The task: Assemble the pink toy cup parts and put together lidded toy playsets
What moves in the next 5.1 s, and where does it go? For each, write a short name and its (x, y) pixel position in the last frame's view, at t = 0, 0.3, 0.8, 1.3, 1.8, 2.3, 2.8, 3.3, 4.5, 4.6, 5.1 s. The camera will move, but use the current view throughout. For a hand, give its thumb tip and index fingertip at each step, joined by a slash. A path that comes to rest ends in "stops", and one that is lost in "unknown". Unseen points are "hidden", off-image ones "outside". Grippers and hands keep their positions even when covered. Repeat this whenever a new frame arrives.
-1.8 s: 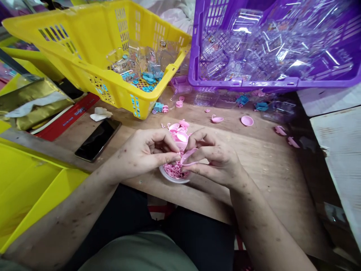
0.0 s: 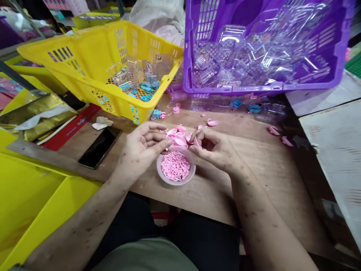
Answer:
pink toy cup: (197, 143) (190, 152) (187, 153) (188, 157) (187, 159) (201, 134) hidden hidden hidden hidden hidden
pink toy cup: (274, 131) (274, 131) (274, 131) (274, 131) (274, 131) (274, 131) (246, 130) (205, 130) (187, 158) stops
left hand: (177, 142)/(168, 129) (177, 140)/(168, 133) (181, 155)/(180, 147) (178, 156)/(181, 148) (178, 159)/(183, 155) unknown
right hand: (188, 147)/(201, 150) (188, 155)/(194, 156) (185, 164)/(191, 161) (185, 171)/(185, 162) (183, 170)/(185, 166) (192, 144)/(196, 143) (269, 132)/(267, 128) (201, 137)/(208, 126) (184, 168)/(186, 164) stops

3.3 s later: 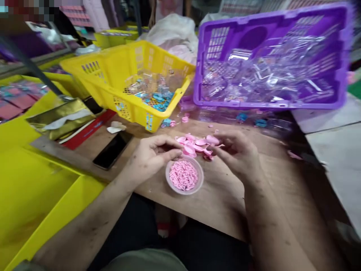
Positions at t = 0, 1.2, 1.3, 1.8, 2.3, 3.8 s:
pink toy cup: (213, 141) (195, 166) (196, 166) (194, 167) (193, 169) (191, 170)
left hand: (184, 154)/(183, 151) (194, 163)/(189, 157) (194, 162)/(189, 156) (192, 162)/(188, 158) (183, 161)/(184, 158) (185, 165)/(188, 163)
right hand: (209, 147)/(215, 137) (192, 175)/(194, 172) (192, 175)/(194, 171) (191, 175)/(192, 171) (190, 177)/(192, 174) (189, 180)/(191, 176)

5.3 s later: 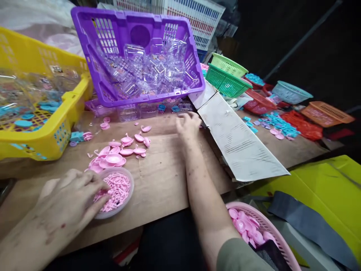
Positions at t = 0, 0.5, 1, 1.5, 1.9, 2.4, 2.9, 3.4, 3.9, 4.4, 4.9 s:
pink toy cup: hidden (136, 133) (93, 186) (85, 190) (84, 185) (66, 195) (70, 196) (71, 189) (102, 164) hidden hidden
left hand: (103, 195)/(105, 192) (88, 198)/(85, 205) (81, 194)/(79, 201) (91, 196)/(99, 196) (94, 184)/(100, 183) (82, 174)/(85, 176) (82, 180)/(88, 181) (87, 174)/(90, 178) (93, 177)/(90, 163) (114, 198)/(115, 185) (105, 171)/(86, 146)
right hand: (172, 122)/(174, 120) (141, 131)/(144, 123) (107, 188)/(100, 189) (97, 191)/(97, 189) (97, 182)/(102, 185) (96, 192)/(95, 194) (95, 196)/(100, 195) (96, 191)/(102, 187) (113, 165)/(118, 165) (145, 131)/(149, 132) (131, 141)/(131, 141)

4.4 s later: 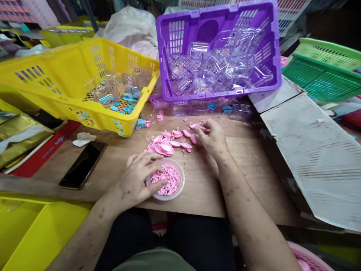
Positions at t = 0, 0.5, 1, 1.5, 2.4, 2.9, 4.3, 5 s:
pile of pink toy cups: (169, 142) (167, 143) (179, 141) (175, 140) (174, 140) (167, 141) (174, 140) (173, 145)
small bunch of pink toy cups: hidden hidden hidden hidden hidden (190, 143) (196, 147) (224, 159)
left hand: (167, 180)/(167, 169) (162, 155)/(152, 131) (173, 155)/(172, 130) (173, 150)/(174, 140) (175, 147)/(175, 130) (166, 141)/(170, 133) (174, 146)/(174, 132) (167, 140)/(171, 133)
right hand: (196, 128)/(200, 129) (182, 134)/(182, 135) (195, 125)/(188, 121) (177, 143)/(175, 130) (178, 142)/(172, 135) (194, 132)/(190, 120) (194, 153)/(194, 140) (221, 155)/(217, 148)

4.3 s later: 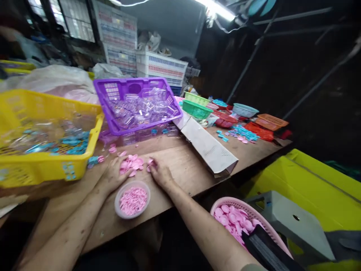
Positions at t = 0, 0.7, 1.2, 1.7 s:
pile of pink toy cups: (131, 163) (132, 165) (128, 165) (164, 145)
small bunch of pink toy cups: (151, 163) (167, 162) (233, 152) hidden
left hand: (133, 169)/(130, 158) (125, 165)/(127, 159) (127, 162)/(126, 158) (170, 143)/(169, 137)
right hand: (151, 168)/(148, 159) (164, 160)/(163, 157) (235, 136)/(235, 139) (225, 134)/(213, 132)

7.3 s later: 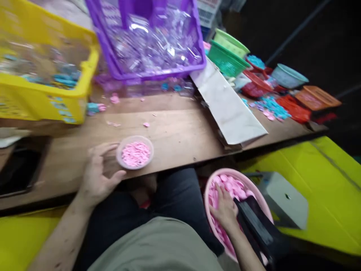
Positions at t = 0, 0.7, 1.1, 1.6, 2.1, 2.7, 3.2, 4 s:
handful of pink cup shells: hidden hidden (223, 190) (235, 189) (203, 141) (158, 126) stops
left hand: (121, 166)/(117, 143) (117, 163)/(111, 150) (118, 162)/(114, 152) (118, 160)/(115, 154) (114, 158)/(115, 153) (105, 143)/(108, 139) (112, 144)/(112, 139) (107, 145)/(112, 144)
right hand: (207, 201)/(212, 183) (214, 194)/(216, 182) (221, 191)/(221, 186) (229, 180)/(230, 181) (201, 131)/(203, 130) (166, 110)/(169, 107) (213, 201)/(216, 183) (228, 193)/(228, 190)

